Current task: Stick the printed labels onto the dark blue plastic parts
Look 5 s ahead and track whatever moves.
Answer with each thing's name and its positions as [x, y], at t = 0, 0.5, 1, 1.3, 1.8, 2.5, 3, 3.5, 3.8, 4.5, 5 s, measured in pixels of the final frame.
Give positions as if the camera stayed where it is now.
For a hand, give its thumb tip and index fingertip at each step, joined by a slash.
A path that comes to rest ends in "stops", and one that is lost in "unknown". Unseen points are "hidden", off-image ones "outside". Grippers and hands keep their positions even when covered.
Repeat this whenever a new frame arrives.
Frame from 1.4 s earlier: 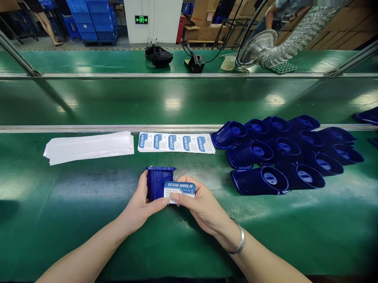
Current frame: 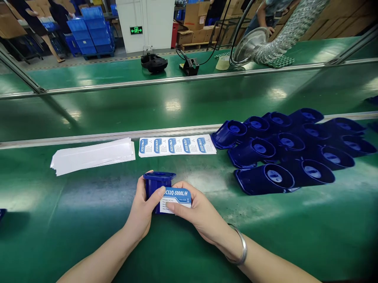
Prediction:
dark blue plastic part: [157, 189] [163, 187] [170, 190] [185, 199] [185, 204] [177, 205] [178, 201] [177, 211] [170, 217] [158, 223] [152, 220]
blue and white printed label: [175, 200] [177, 188] [175, 193] [174, 203] [168, 205] [168, 199] [168, 195] [166, 207] [164, 213] [158, 215] [156, 209]
left hand: [160, 186]/[153, 173] [168, 197]/[154, 171] [165, 197]/[160, 178] [167, 208]/[161, 179] [156, 201]/[163, 187] [159, 185]/[179, 194] [171, 198]/[168, 189] [161, 186]/[168, 186] [165, 191]/[169, 190] [162, 189]/[164, 195] [171, 206]/[165, 192]
right hand: [168, 202]/[173, 197] [178, 187]/[176, 185] [187, 186]/[196, 196] [189, 187]/[199, 207] [185, 179]/[177, 181] [185, 178]/[174, 169] [183, 176]/[178, 167] [183, 202]/[177, 174] [181, 211]/[173, 180] [174, 224]/[169, 188] [173, 220]/[167, 188]

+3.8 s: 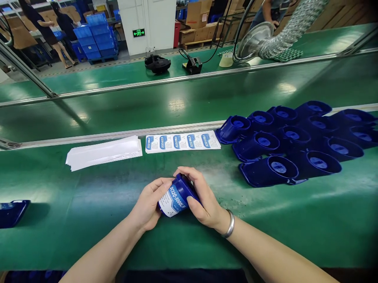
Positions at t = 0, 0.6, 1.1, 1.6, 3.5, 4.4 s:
dark blue plastic part: [177, 196] [176, 196] [176, 194] [179, 186] [17, 211] [17, 211]
blue and white printed label: [171, 200] [166, 202] [164, 197] [169, 189] hidden hidden
left hand: [172, 182]/[175, 182] [169, 179]/[171, 185] [177, 194]/[171, 183] [185, 204]/[170, 172] unknown
right hand: [187, 196]/[179, 170] [181, 208]/[175, 176] [179, 205]/[173, 177] [185, 182]/[178, 168] [172, 161]/[170, 150] [174, 148]/[178, 153]

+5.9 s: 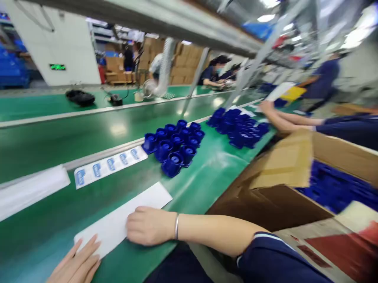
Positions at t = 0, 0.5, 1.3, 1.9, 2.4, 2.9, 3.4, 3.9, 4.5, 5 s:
strip of printed labels on white backing: [125, 220] [130, 224] [130, 218] [126, 221] [122, 220] [121, 220] [123, 218] [123, 216] [124, 215] [121, 210]
right hand: [128, 236]/[135, 234] [132, 243]/[131, 247] [129, 231]/[133, 234] [135, 224]/[140, 229] [141, 218]/[145, 223] [147, 215]/[151, 220] [155, 210]/[159, 212] [156, 207]/[161, 210] [154, 206]/[159, 207] [148, 193]/[158, 196]

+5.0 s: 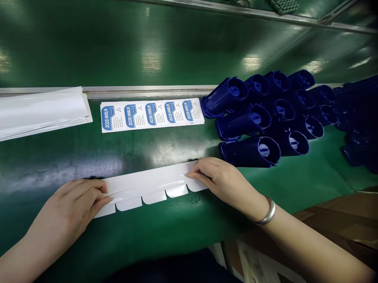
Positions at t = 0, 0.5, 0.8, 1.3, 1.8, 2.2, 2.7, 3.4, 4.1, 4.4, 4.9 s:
strip of printed labels on white backing: [151, 188] [151, 188] [149, 186] [142, 177] [142, 173] [142, 181] [128, 169] [141, 139] [148, 156] stops
blue and white printed label: hidden hidden hidden hidden [71, 199] [80, 201] outside [362, 112] hidden [160, 193] [168, 216]
dark blue plastic part: [250, 153] [250, 153] [250, 153] [250, 153] [250, 153] [250, 153] [250, 153] [273, 153] [102, 179] [113, 199] [122, 187]
left hand: [108, 201]/[103, 201] [107, 195]/[104, 191] [107, 187]/[96, 194] [89, 210]/[83, 156] [58, 235]/[65, 157] [89, 206]/[75, 150] [38, 187]/[75, 146] [102, 151]/[89, 117] [73, 176]/[105, 155] [90, 188]/[126, 175] [115, 189]/[112, 153]
right hand: [191, 174]/[200, 179] [189, 169]/[197, 173] [187, 166]/[194, 169] [188, 173]/[196, 168] [179, 152]/[187, 156] [105, 189]/[104, 163] outside/[120, 260] [263, 147]/[353, 119] unknown

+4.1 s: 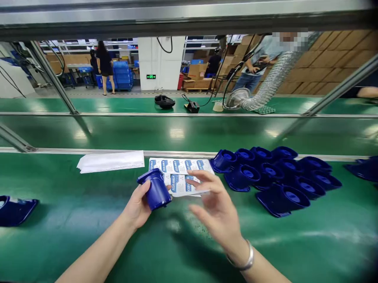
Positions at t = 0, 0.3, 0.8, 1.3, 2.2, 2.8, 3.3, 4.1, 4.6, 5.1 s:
blue and white printed label: [192, 193] [185, 192] [189, 204] [184, 207] [182, 203] stops
dark blue plastic part: [155, 189] [157, 206] [162, 202] [163, 199] stops
left hand: [151, 179]/[159, 178] [153, 188]/[166, 192] [163, 194]/[159, 181] [166, 197]/[164, 182] [166, 196]/[164, 183] [166, 197]/[165, 184] [167, 196]/[164, 184] [173, 206]/[166, 184] stops
right hand: [186, 206]/[195, 191] [184, 190]/[189, 188] [185, 203]/[192, 203] [176, 205]/[185, 208] [175, 203]/[182, 206] [175, 204]/[181, 206] [174, 203]/[181, 207] [175, 203]/[180, 205] [175, 203]/[178, 202] [175, 202]/[178, 201]

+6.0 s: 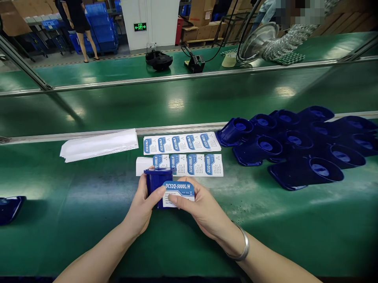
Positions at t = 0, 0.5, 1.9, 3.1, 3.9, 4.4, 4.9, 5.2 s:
blue and white printed label: [178, 193] [178, 184] [163, 197] [171, 192] [165, 205] [166, 200] [161, 209] [162, 198]
dark blue plastic part: [159, 188] [159, 182] [161, 190] [174, 192] [171, 201] [172, 197] [168, 205] [170, 197]
left hand: [164, 185]/[156, 165] [171, 195]/[157, 166] [150, 185]/[162, 181] [170, 189]/[173, 183] [165, 185]/[168, 184] [178, 207]/[171, 181] [165, 187]/[167, 189] [178, 205]/[171, 184]
right hand: [170, 196]/[175, 192] [178, 183]/[176, 181] [182, 181]/[181, 185] [187, 175]/[180, 163] [182, 205]/[172, 178] [185, 198]/[176, 175] [175, 214]/[167, 187] [181, 202]/[174, 178]

